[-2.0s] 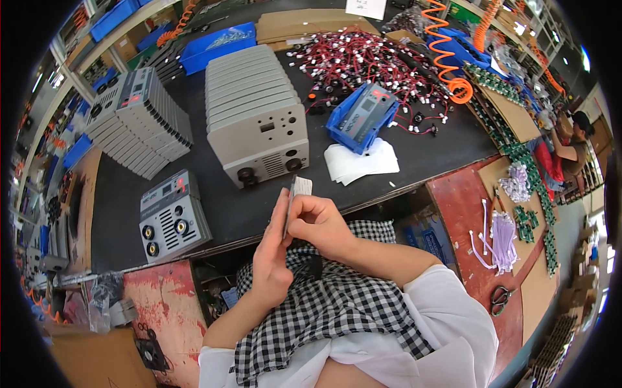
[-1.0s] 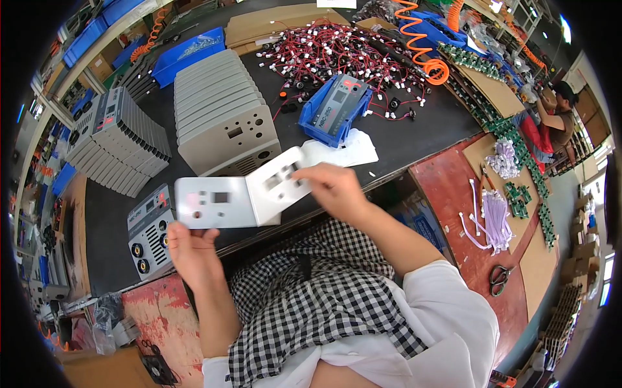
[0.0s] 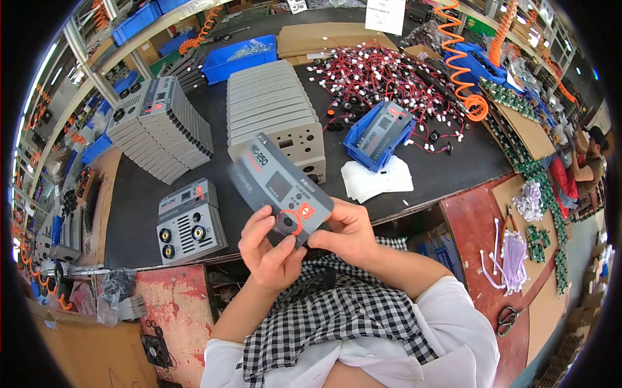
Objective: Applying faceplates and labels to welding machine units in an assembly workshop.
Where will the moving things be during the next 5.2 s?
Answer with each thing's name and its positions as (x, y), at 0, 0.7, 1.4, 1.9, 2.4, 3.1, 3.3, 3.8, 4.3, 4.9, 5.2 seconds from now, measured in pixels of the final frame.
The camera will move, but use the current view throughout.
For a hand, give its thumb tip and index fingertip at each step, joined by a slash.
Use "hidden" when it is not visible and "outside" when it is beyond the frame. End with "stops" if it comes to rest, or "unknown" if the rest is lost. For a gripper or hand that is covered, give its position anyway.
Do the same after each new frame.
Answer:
gray NBC-250 faceplate label: (280, 186) (283, 159) (281, 154) (279, 152) (277, 156) (174, 191) (183, 196) stops
gray NBC-250 faceplate label: (382, 130) (382, 130) (382, 130) (382, 130) (382, 130) (382, 130) (382, 130) (382, 130) (382, 130) (382, 129) (321, 172)
gray welder front panel: (292, 150) (292, 150) (292, 150) (292, 150) (278, 168) (182, 219) (190, 221) (184, 224) stops
left hand: (303, 244)/(291, 238) (244, 172)/(242, 174) (245, 168)/(243, 172) (244, 168)/(241, 173) (241, 175)/(231, 184) (158, 202)/(147, 199) (176, 212)/(159, 202) (246, 175)/(235, 167) unknown
right hand: (309, 238)/(313, 228) (325, 158)/(332, 155) (322, 149)/(328, 147) (318, 147)/(328, 148) (315, 150)/(329, 153) (306, 172)/(309, 156) (314, 167)/(317, 152) (314, 161)/(323, 152) (350, 146)/(360, 126) (400, 115)/(409, 110) (335, 193)/(338, 182)

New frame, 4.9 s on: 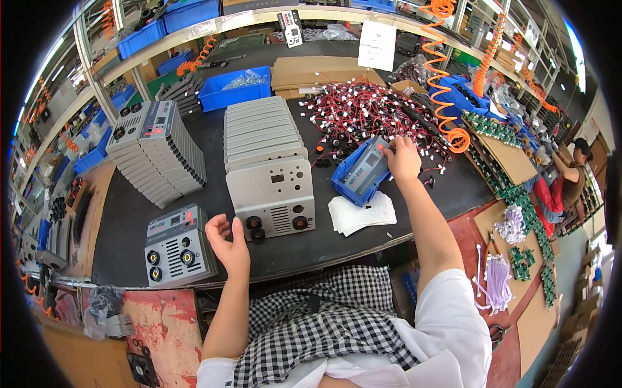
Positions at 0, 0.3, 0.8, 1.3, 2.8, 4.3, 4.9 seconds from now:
gray NBC-250 faceplate label: (368, 165) (311, 206) (289, 239) (292, 240) (278, 218) (276, 184) (272, 184)
white label backing sheet: hidden (314, 199) (303, 226) (302, 226) (368, 213) stops
left hand: (238, 221)/(227, 217) (315, 263)/(301, 223) (283, 304)/(283, 230) (283, 293)/(287, 230) (298, 265)/(285, 261) (241, 195)/(238, 203) (238, 195)/(230, 206)
right hand: (386, 151)/(395, 146) (325, 226)/(327, 215) (285, 264)/(287, 261) (287, 263)/(292, 262) (300, 261)/(304, 254) (311, 183)/(317, 184) (309, 179)/(325, 182)

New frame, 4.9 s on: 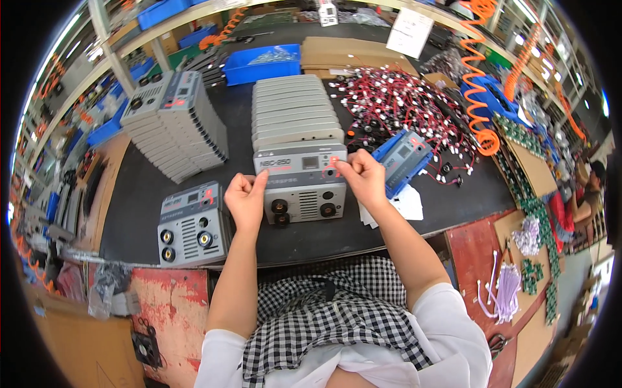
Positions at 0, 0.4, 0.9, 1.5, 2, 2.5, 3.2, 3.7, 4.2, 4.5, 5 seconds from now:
gray NBC-250 faceplate label: (301, 166) (281, 180) (196, 190) (197, 184) (211, 218) (167, 136) (173, 60) hidden hidden hidden (180, 59)
gray welder front panel: (302, 186) (276, 210) (201, 217) (206, 215) (209, 252) (137, 180) (143, 68) hidden hidden hidden (157, 58)
stack of labeled gray welder panels: (195, 230) (195, 230) (195, 230) (195, 230) (203, 261) (126, 202) (142, 89) hidden hidden hidden (161, 75)
left hand: (263, 175)/(255, 187) (239, 201)/(231, 196) (179, 216)/(164, 204) (145, 255)/(148, 250) (194, 278)/(205, 268) (82, 206)/(99, 188) (109, 65)/(125, 68) (122, 51)/(143, 58) unknown
right hand: (341, 165)/(358, 170) (319, 198)/(325, 177) (214, 190)/(220, 170) (213, 181)/(221, 174) (220, 235)/(228, 213) (172, 170)/(188, 143) (169, 64)/(187, 72) (199, 65)/(213, 74) (269, 133)/(270, 107) (348, 179)/(365, 154) (318, 185)/(338, 154)

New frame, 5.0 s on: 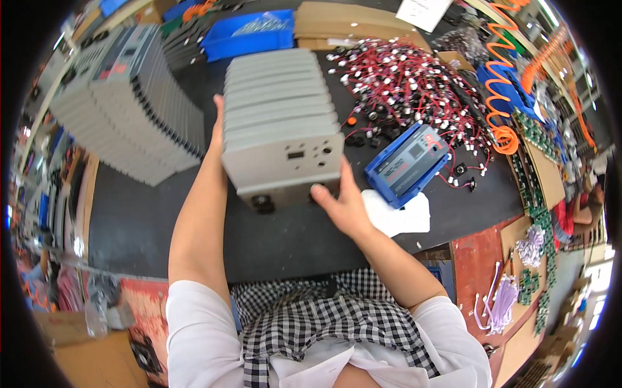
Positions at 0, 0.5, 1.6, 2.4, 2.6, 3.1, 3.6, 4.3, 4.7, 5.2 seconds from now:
gray NBC-250 faceplate label: (412, 159) (412, 159) (412, 159) (405, 149) (406, 144) (428, 139) (364, 271) (353, 265) (355, 280) (262, 224)
gray welder front panel: (284, 172) (284, 195) (301, 255) (310, 260) stops
nested row of blank gray panels: (278, 112) (276, 134) (293, 178) (298, 167) stops
white label backing sheet: hidden hidden hidden hidden hidden hidden (422, 283) (400, 275) (409, 295) (297, 256)
left hand: (219, 97)/(251, 98) (210, 149)/(245, 146) (252, 248)/(248, 239) (239, 260)/(225, 245) (231, 264)/(218, 250) (271, 323)/(259, 288) outside/(344, 276) (331, 375)/(336, 278) (320, 334)/(326, 302) (208, 303)/(220, 296)
right hand: (312, 191)/(336, 150) (315, 212)/(339, 170) (347, 245)/(353, 239) (428, 144)/(442, 134) (430, 137)/(443, 128) (448, 163)/(456, 169) (337, 326)/(353, 315) (332, 327)/(344, 314) (340, 322)/(351, 321) (392, 283)/(407, 259)

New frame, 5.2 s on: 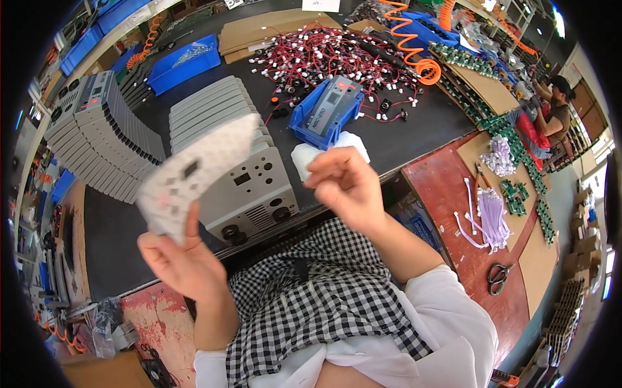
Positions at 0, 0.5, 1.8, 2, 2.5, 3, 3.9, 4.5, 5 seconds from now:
gray NBC-250 faceplate label: (192, 175) (206, 197) (179, 220) (199, 232) (210, 200) (207, 198) (218, 209) (138, 201) (146, 199)
gray welder front panel: (245, 196) (245, 196) (245, 196) (245, 196) (245, 196) (245, 196) (230, 220) (153, 223) (156, 220)
nested row of blank gray panels: (216, 118) (216, 118) (216, 118) (216, 118) (216, 118) (216, 118) (216, 118) (221, 139) (218, 138)
white label backing sheet: (201, 167) (263, 178) (327, 155) stops
left hand: (155, 238)/(166, 235) (154, 254)/(163, 236) (271, 257)/(248, 253) (201, 234)/(184, 223) (209, 215)/(207, 222) (210, 214)/(208, 223) (202, 228)/(197, 227) (120, 223)/(130, 223) (207, 214)/(200, 210)
right hand: (314, 193)/(318, 166) (284, 181)/(298, 176) (265, 238)/(269, 232) (292, 213)/(296, 209) (289, 177)/(295, 173) (288, 174)/(293, 172) (281, 197)/(298, 196) (274, 187)/(288, 171) (276, 188)/(287, 176)

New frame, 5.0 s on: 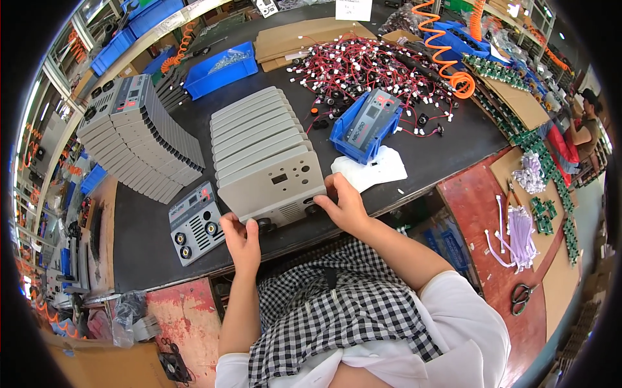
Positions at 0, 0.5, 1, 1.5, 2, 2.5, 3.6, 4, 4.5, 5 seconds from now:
gray NBC-250 faceplate label: (370, 118) (370, 118) (371, 117) (305, 221) (291, 226) (295, 225) (193, 220) (215, 235) (260, 225) (285, 196)
white label backing sheet: hidden hidden hidden (337, 189) (330, 202) (337, 207) (369, 172) (356, 178) stops
left hand: (246, 219)/(239, 215) (251, 226)/(242, 221) (238, 235)/(225, 229) (332, 286)/(296, 215) (285, 319)/(280, 218) (284, 261)/(286, 224) (171, 293)/(169, 265) (238, 296)/(227, 285) (250, 248)/(218, 242) (243, 217)/(241, 221)
right hand: (317, 199)/(328, 188) (355, 137)/(366, 117) (390, 100)/(399, 93) (302, 267)/(315, 255) (292, 263)/(299, 254) (294, 256)/(302, 249) (404, 167)/(395, 162) (365, 184)/(368, 173) (312, 234)/(314, 228) (327, 188)/(333, 185)

